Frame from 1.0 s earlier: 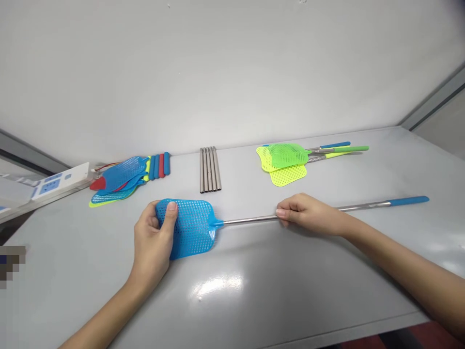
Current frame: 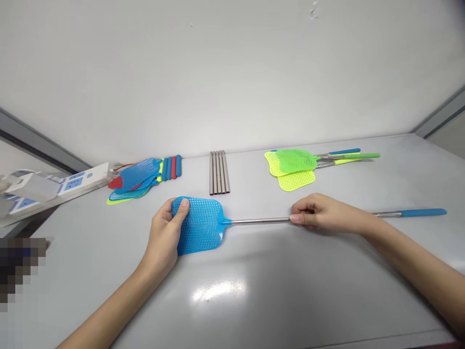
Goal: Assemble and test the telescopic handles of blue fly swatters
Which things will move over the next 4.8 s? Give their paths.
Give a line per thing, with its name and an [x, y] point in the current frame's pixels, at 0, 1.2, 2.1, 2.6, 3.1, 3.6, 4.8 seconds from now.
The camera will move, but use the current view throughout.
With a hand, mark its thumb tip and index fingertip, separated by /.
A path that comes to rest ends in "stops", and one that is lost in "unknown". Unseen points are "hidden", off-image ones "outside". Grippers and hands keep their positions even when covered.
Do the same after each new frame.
blue telescopic fly swatter: [278, 220] [275, 238] [279, 212] [280, 216] [283, 221] [282, 218] [274, 205]
left hand: [192, 200]/[191, 205] [192, 207]/[191, 215] [199, 206]/[203, 207] [208, 224]/[210, 215] [218, 227]/[218, 223] [214, 219]/[216, 214] [202, 206]/[207, 205]
right hand: [292, 222]/[310, 226] [286, 234]/[304, 253] [294, 214]/[305, 221] [295, 215]/[312, 223] [293, 221]/[299, 236] [289, 216]/[295, 229] [312, 183]/[323, 191]

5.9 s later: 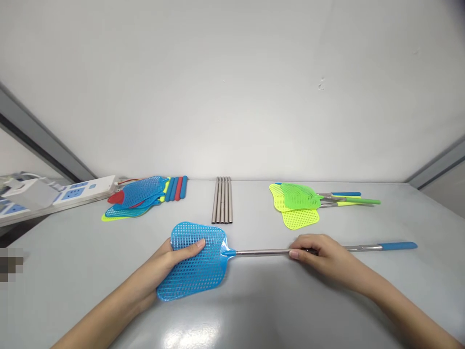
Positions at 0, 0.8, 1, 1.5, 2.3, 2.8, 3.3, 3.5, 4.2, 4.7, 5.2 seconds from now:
blue telescopic fly swatter: [282, 252] [286, 274] [285, 273] [286, 262] [282, 255] stops
left hand: [209, 239]/[212, 240] [221, 259]/[222, 258] [220, 252]/[223, 253] [211, 242]/[217, 244] [206, 236]/[210, 239] stops
right hand: [291, 250]/[297, 266] [288, 267]/[302, 296] [287, 266]/[298, 292] [298, 264]/[314, 276] [300, 258]/[317, 269] [297, 256]/[313, 268] [294, 251]/[316, 265] [294, 252]/[315, 267] stops

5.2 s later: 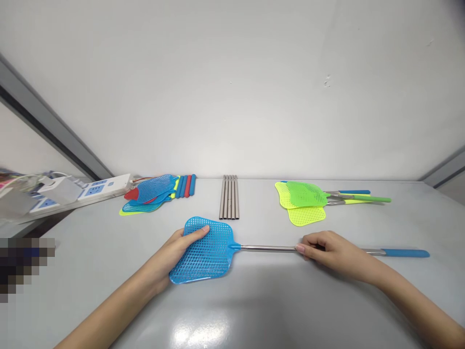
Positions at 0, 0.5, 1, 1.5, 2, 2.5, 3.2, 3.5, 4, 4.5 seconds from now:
blue telescopic fly swatter: [288, 249] [290, 248] [298, 241] [299, 235] [297, 230] [296, 227] [295, 230] [294, 231] [289, 237] [276, 264]
left hand: [212, 228]/[216, 232] [208, 224]/[204, 218] [213, 233]/[215, 228] [215, 234]/[219, 228] [214, 233]/[217, 229] [214, 233]/[217, 230] [210, 231]/[211, 231] [209, 230]/[210, 232] [208, 233]/[206, 223] [234, 273]/[232, 280]
right hand: [299, 248]/[318, 262] [303, 249]/[324, 258] [308, 240]/[331, 247] [306, 230]/[327, 243] [305, 223]/[322, 237] [306, 218]/[317, 234] [303, 223]/[318, 238] [303, 224]/[317, 240] [298, 234]/[317, 248] [286, 257]/[309, 272]

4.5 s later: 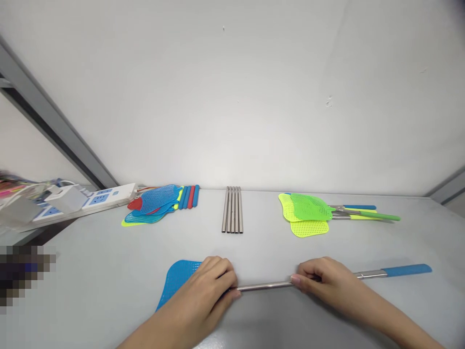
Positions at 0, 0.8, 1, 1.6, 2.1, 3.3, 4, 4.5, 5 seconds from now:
blue telescopic fly swatter: [282, 285] [280, 317] [281, 312] [274, 278] [274, 278] [276, 282] [280, 294] [269, 274] [266, 281]
left hand: [238, 293]/[236, 301] [247, 311]/[240, 329] [244, 311]/[237, 330] [233, 284]/[223, 299] [233, 283]/[222, 298] [236, 287]/[224, 299] [242, 295]/[228, 309] [233, 278]/[219, 291] [229, 280]/[214, 292]
right hand: [292, 277]/[317, 295] [291, 306]/outside [295, 302]/[309, 341] [307, 277]/[317, 292] [307, 277]/[324, 295] [309, 283]/[322, 299] [309, 298]/[320, 320] [334, 281]/[350, 288] [325, 292]/[339, 306]

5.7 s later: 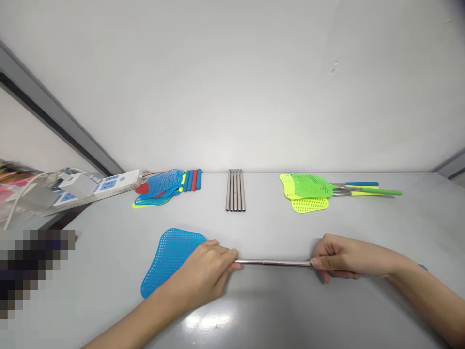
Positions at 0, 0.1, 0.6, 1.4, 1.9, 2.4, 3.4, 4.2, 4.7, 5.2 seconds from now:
blue telescopic fly swatter: [267, 263] [267, 264] [268, 272] [274, 280] [278, 282] [276, 276] [292, 264] [287, 279] [284, 284] [284, 285]
left hand: [237, 262]/[227, 274] [238, 263]/[228, 276] [242, 270]/[235, 284] [254, 281]/[250, 292] [260, 286]/[255, 297] [258, 278]/[249, 290] [247, 275]/[242, 282] [241, 289]/[235, 300] [245, 292]/[238, 302] [250, 292]/[240, 301]
right hand: [312, 265]/[330, 286] [310, 267]/[329, 288] [303, 276]/[323, 298] [301, 286]/[314, 310] [297, 286]/[308, 313] [293, 277]/[304, 302] [324, 260]/[338, 280] [312, 282]/[320, 297] [308, 291]/[313, 303] [303, 294]/[308, 310]

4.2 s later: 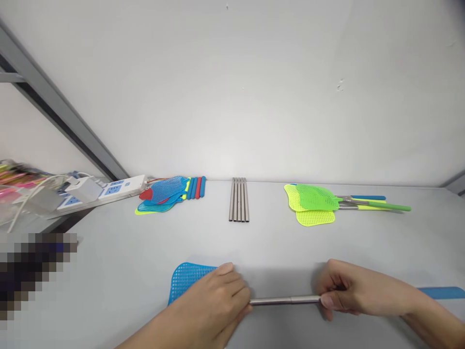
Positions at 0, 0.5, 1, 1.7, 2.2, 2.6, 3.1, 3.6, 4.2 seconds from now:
blue telescopic fly swatter: [294, 300] [291, 305] [290, 306] [289, 314] [285, 309] [284, 315] [286, 302] [291, 296] [305, 270]
left hand: [245, 309]/[239, 320] [249, 311]/[241, 323] [255, 312]/[244, 322] [265, 322]/[255, 330] [270, 315]/[264, 318] [275, 323]/[257, 332] [259, 303]/[277, 304] [252, 289]/[273, 279] [234, 245]/[230, 220]
right hand: [321, 304]/[329, 322] [316, 314]/[322, 328] [312, 318]/[316, 336] [310, 321]/[311, 343] [304, 318]/[308, 342] [301, 324]/[313, 345] [302, 311]/[314, 329] [302, 302]/[312, 317] [314, 275]/[342, 287]

